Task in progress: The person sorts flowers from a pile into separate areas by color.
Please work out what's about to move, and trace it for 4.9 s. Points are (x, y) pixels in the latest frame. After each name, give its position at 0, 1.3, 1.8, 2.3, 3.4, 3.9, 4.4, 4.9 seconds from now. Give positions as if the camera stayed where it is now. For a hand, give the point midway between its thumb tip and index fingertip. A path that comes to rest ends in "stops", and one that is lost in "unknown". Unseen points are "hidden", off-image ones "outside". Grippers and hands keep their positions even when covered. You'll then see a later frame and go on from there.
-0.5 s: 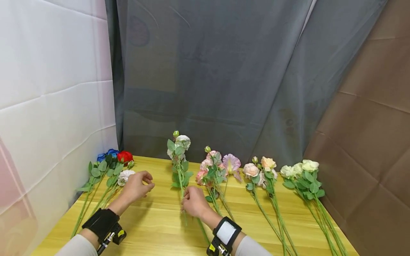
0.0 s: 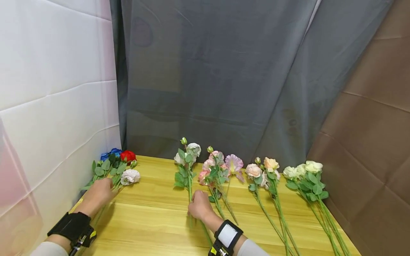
white rose with bud and long leafy stem: (189, 173) (179, 179) stops
pale pink flower with bud: (124, 184) (130, 180) (153, 170) (168, 171) (213, 169) (223, 173) (223, 180) (224, 181)
left hand: (117, 192) (128, 190) (158, 178) (172, 174) unknown
right hand: (200, 204) (189, 196) (173, 207) (172, 211) (216, 200) (230, 205) stops

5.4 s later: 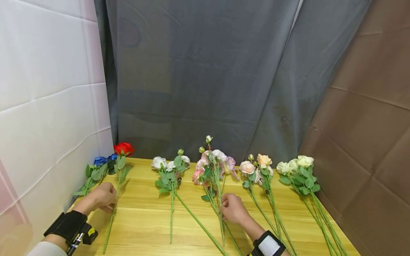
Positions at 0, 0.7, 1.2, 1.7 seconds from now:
pale pink flower with bud: (218, 178) (196, 172) (176, 178) (168, 183)
red rose: (120, 179) (126, 179) (133, 179) (133, 187)
left hand: (116, 198) (125, 198) (134, 197) (134, 200)
right hand: (224, 205) (204, 199) (186, 201) (184, 207)

